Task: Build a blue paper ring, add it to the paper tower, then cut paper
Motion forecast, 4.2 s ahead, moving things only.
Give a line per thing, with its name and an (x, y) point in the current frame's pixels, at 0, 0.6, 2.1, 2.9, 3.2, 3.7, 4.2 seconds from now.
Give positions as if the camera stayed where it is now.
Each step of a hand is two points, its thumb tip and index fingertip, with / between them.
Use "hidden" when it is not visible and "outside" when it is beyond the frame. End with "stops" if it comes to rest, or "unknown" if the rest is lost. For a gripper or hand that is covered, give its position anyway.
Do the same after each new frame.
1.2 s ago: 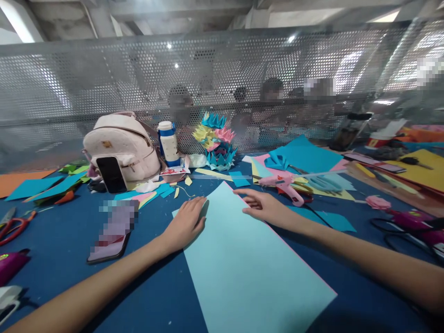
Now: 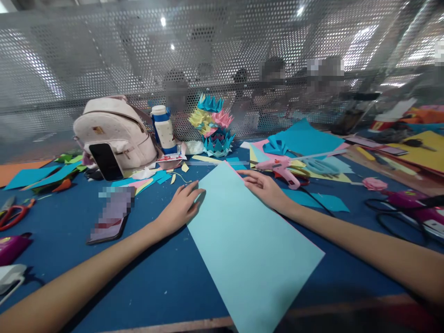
light blue paper sheet: (248, 242) (249, 245) (251, 249) (259, 240) (264, 244) (269, 251) (261, 249)
left hand: (196, 201)/(206, 192) (194, 201)/(206, 196) (195, 201)/(206, 197) (215, 235)/(230, 222) (214, 242)/(228, 234) (207, 226)/(225, 208) (221, 222)/(241, 204)
right hand: (242, 182)/(236, 173) (247, 181)/(240, 166) (242, 188)/(232, 176) (242, 197)/(225, 194) (246, 201)/(222, 199) (259, 195)/(234, 197) (229, 209)/(212, 200)

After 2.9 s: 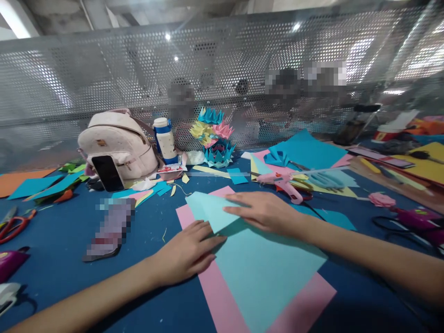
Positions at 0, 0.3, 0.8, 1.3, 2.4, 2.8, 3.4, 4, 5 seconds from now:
light blue paper sheet: (260, 259) (266, 265) (274, 277) (262, 271) (248, 262) (249, 260) (252, 260) (252, 265) (253, 269)
left hand: (214, 255)/(229, 241) (212, 264)/(227, 255) (206, 245)/(224, 226) (220, 240)/(240, 222) (204, 229)/(210, 209) (201, 226)/(210, 207) (202, 233)/(202, 238) (165, 232)/(163, 237) (148, 230)/(145, 236)
right hand: (241, 214)/(224, 211) (245, 218)/(221, 216) (259, 211)/(233, 214) (228, 226)/(211, 217) (237, 248)/(228, 251) (234, 242)/(229, 242) stops

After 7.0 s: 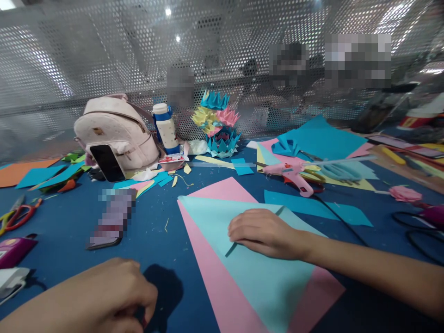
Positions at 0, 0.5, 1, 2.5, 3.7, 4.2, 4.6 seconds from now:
light blue paper sheet: (262, 268) (261, 268) (255, 255) (258, 262) (253, 256) (248, 252) (247, 253)
left hand: (140, 324)/(142, 328) (181, 237)/(202, 221) (210, 223)/(216, 197) (165, 170)/(188, 166) unknown
right hand: (239, 240)/(231, 241) (238, 240)/(231, 241) (237, 237)/(225, 233) (237, 234)/(218, 231) (239, 237)/(220, 234) (238, 237)/(221, 238) (240, 238)/(218, 238)

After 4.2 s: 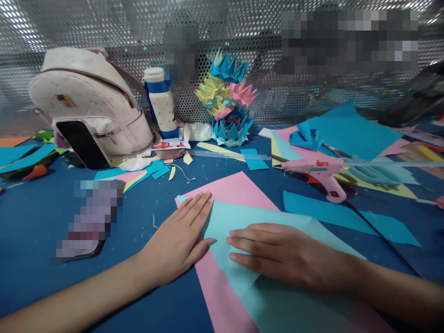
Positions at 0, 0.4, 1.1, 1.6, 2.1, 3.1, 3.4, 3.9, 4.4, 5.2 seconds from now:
left hand: (214, 239)/(219, 201) (214, 240)/(217, 201) (196, 232)/(214, 205) (195, 233)/(215, 204) (197, 231)/(212, 205) (211, 242)/(206, 209) (206, 237)/(204, 207) (200, 230)/(203, 207) (202, 231)/(203, 206) (204, 239)/(203, 206)
right hand: (261, 264)/(235, 260) (264, 268)/(233, 264) (263, 272)/(235, 269) stops

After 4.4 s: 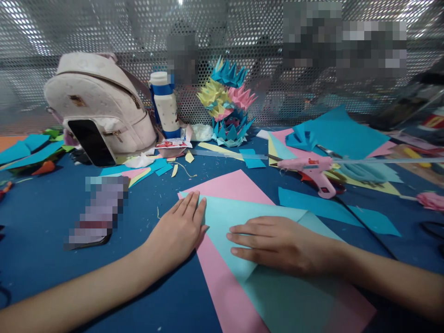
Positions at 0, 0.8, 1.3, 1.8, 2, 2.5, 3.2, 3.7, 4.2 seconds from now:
light blue paper sheet: (273, 276) (272, 276) (273, 280) (271, 280) (273, 278) (275, 279) (268, 273) (268, 260) (268, 265)
left hand: (204, 222)/(205, 200) (205, 230)/(205, 200) (199, 235)/(216, 216) (196, 267)/(230, 255) (196, 262)/(232, 256) (190, 265)/(233, 261) (208, 280)/(237, 266) (208, 279)/(236, 268) (205, 278)/(236, 269)
right hand: (256, 255)/(232, 255) (256, 255)/(232, 255) (255, 255)/(231, 254) (260, 258)/(233, 255) (259, 258)/(235, 257) (257, 259)/(234, 257) (242, 246)/(225, 215) (199, 215)/(187, 203) (190, 205)/(183, 193)

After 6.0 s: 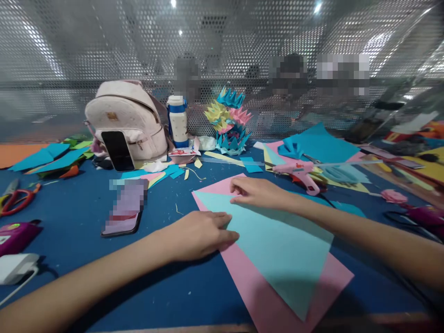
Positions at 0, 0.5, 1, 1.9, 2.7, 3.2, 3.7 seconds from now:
light blue paper sheet: (277, 240) (288, 252) (280, 259) (286, 268) (293, 276) (289, 274) (288, 276)
left hand: (228, 243)/(240, 240) (213, 195)/(220, 187) (225, 193)/(222, 193) (227, 197)/(219, 204) (236, 190)/(232, 193) (229, 192)/(223, 186) (218, 182)/(215, 179)
right hand: (232, 199)/(234, 194) (236, 204)/(238, 203) (239, 205)/(239, 205) (237, 208)/(235, 209) (238, 212)/(241, 216) (237, 213)/(238, 216) (237, 213)/(242, 216)

